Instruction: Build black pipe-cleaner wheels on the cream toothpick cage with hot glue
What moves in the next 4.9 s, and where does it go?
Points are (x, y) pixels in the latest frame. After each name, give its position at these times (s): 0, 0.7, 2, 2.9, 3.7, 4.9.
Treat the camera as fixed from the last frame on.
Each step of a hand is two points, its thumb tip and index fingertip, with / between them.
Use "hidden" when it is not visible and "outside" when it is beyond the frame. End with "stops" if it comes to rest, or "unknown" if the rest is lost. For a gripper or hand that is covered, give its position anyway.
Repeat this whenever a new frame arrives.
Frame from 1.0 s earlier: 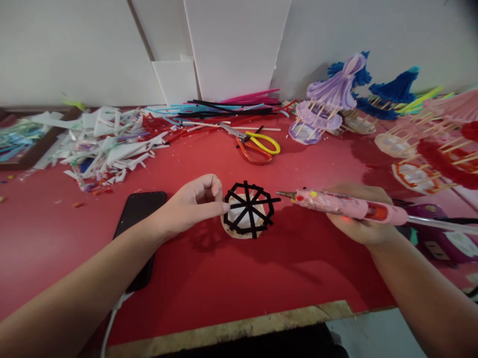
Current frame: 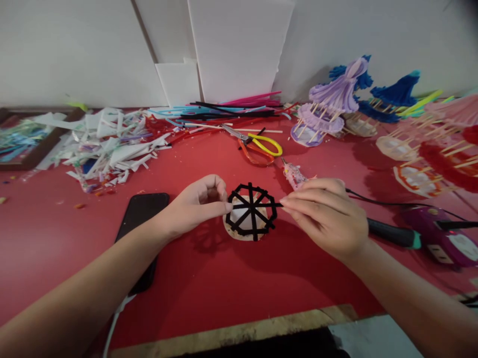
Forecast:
cream toothpick cage with black wheel: (250, 212) (250, 212) (245, 192) (240, 206) (246, 205) (246, 206)
pink hot glue gun: (299, 179) (299, 179) (299, 179) (333, 180) (327, 211) (327, 211)
left hand: (234, 206)/(222, 198) (233, 209)/(219, 197) (233, 206)/(217, 170) (245, 253)/(246, 192) (248, 236)/(258, 208) (248, 237)/(259, 204)
right hand: (289, 203)/(279, 206) (286, 208)/(279, 212) (292, 213)/(288, 213) (327, 194)/(321, 183) (311, 211)/(310, 206) (314, 211)/(314, 207)

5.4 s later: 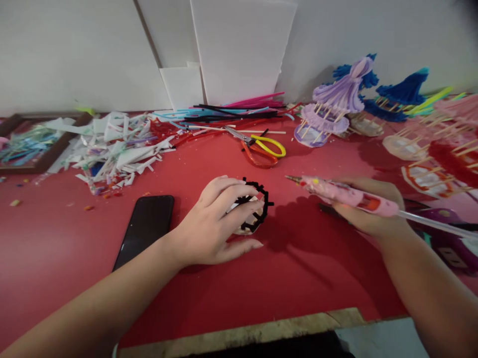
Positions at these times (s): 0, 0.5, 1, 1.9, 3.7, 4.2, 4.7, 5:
cream toothpick cage with black wheel: (250, 208) (241, 207) (242, 208) (247, 216) (213, 196) (208, 189) (206, 191) (201, 189)
pink hot glue gun: (347, 195) (314, 185) (344, 169) stops
scissors with red and yellow handles: (257, 145) (257, 145) (257, 145) (257, 145) (257, 145) (262, 148) (298, 203) (291, 216)
left hand: (259, 244)/(262, 206) (214, 185)/(212, 183) (221, 195)/(218, 209) (229, 213)/(221, 221) (218, 208)/(212, 186) (202, 196)/(187, 183) (198, 189)/(186, 183) (192, 189)/(175, 179)
right hand: (330, 197)/(326, 186) (332, 185)/(315, 175) (272, 189)/(281, 209) (260, 201)/(267, 210) (275, 153)/(270, 150) (268, 165)/(273, 162) (285, 221)/(297, 222) (276, 236)/(295, 235)

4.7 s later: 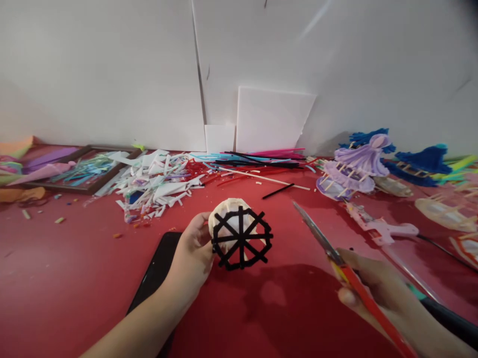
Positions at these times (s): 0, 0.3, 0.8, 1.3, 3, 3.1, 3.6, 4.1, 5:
cream toothpick cage with black wheel: (239, 234) (236, 231) (235, 232) (236, 234) (253, 262) (254, 264) (256, 251) (242, 233) (238, 239)
scissors with red and yellow handles: (340, 265) (333, 280) (325, 283) (323, 282) (324, 283) (326, 283) (331, 279) (328, 276) (324, 279)
left hand: (236, 232)/(221, 222) (230, 231)/(214, 217) (227, 227)/(212, 222) (230, 231)/(213, 225) (268, 277)/(258, 256) (272, 285)/(267, 269) (253, 262)/(252, 251) (232, 231)/(219, 226) (224, 236)/(219, 223)
right hand: (328, 287)/(341, 290) (320, 307)/(342, 311) (316, 302)/(333, 312) (315, 306)/(338, 316) (310, 298)/(330, 292) (312, 299)/(328, 291) (324, 283)/(334, 295) (312, 301)/(335, 298) (315, 303)/(334, 299)

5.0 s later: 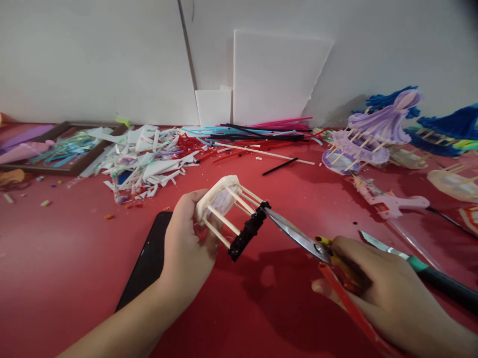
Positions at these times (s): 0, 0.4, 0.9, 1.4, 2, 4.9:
cream toothpick cage with black wheel: (233, 217) (244, 200) (234, 207) (232, 209) (246, 201) hidden
scissors with red and yellow handles: (325, 255) (341, 244) (331, 245) (319, 247) (336, 247) (345, 245)
left hand: (218, 215)/(213, 202) (217, 204)/(209, 202) (213, 200)/(203, 205) (213, 199)/(204, 208) (222, 208)/(213, 193) unknown
right hand: (312, 275)/(332, 270) (322, 269)/(345, 267) (316, 268)/(327, 248) (312, 275)/(324, 252) (318, 270)/(346, 271) (334, 264)/(341, 243)

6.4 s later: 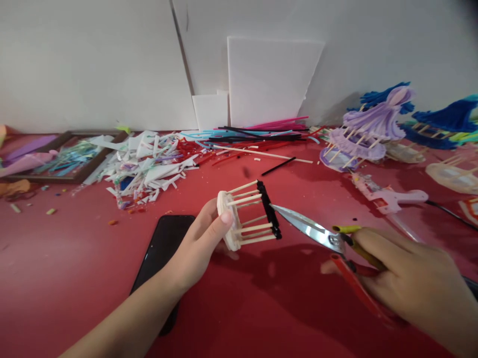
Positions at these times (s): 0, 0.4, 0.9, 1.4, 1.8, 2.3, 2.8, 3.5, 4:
cream toothpick cage with black wheel: (248, 216) (240, 206) (241, 209) (236, 220) (242, 226) (267, 305) (268, 312) (270, 304) (211, 199)
scissors with red and yellow handles: (338, 244) (343, 241) (346, 234) (330, 220) (332, 212) (335, 217) stops
left hand: (228, 210)/(236, 210) (222, 195)/(233, 199) (215, 219)/(233, 217) (214, 214)/(224, 217) (228, 214)/(236, 212) (266, 250)/(285, 271) (270, 264)/(281, 279) (263, 259)/(276, 269) (203, 205)/(206, 203)
right hand: (340, 253)/(348, 247) (331, 261)/(343, 233) (335, 248)/(345, 226) (324, 232)/(349, 241) (345, 222)/(345, 227) (300, 257)/(288, 273) (290, 272)/(301, 297) (283, 233)/(293, 245) (256, 237)/(267, 200)

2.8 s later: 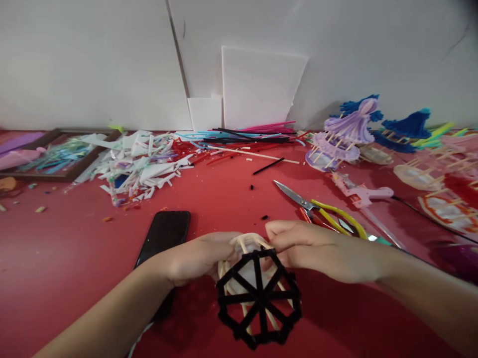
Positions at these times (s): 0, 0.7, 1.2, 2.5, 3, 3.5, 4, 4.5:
cream toothpick cage with black wheel: (257, 288) (259, 284) (207, 195) (170, 192) (173, 191) (221, 204) (241, 218) (239, 219)
short black pipe cleaner: (268, 166) (268, 166) (268, 166) (268, 166) (268, 166) (268, 166) (260, 175) (246, 160)
thin wooden skewer: (254, 154) (254, 154) (254, 154) (254, 154) (254, 154) (232, 145) (250, 148) (250, 148)
left hand: (258, 248)/(268, 262) (253, 246)/(264, 255) (199, 200)/(202, 197) (164, 190)/(169, 197) (174, 190)/(174, 198) (213, 201)/(213, 197) (234, 222)/(233, 203) (222, 228)/(228, 194)
right hand: (276, 255)/(285, 276) (271, 224)/(280, 233) (248, 230)/(258, 196) (194, 232)/(207, 181) (189, 142)/(192, 143) (234, 153)/(231, 152) (260, 175)/(258, 180) (249, 161)/(244, 166)

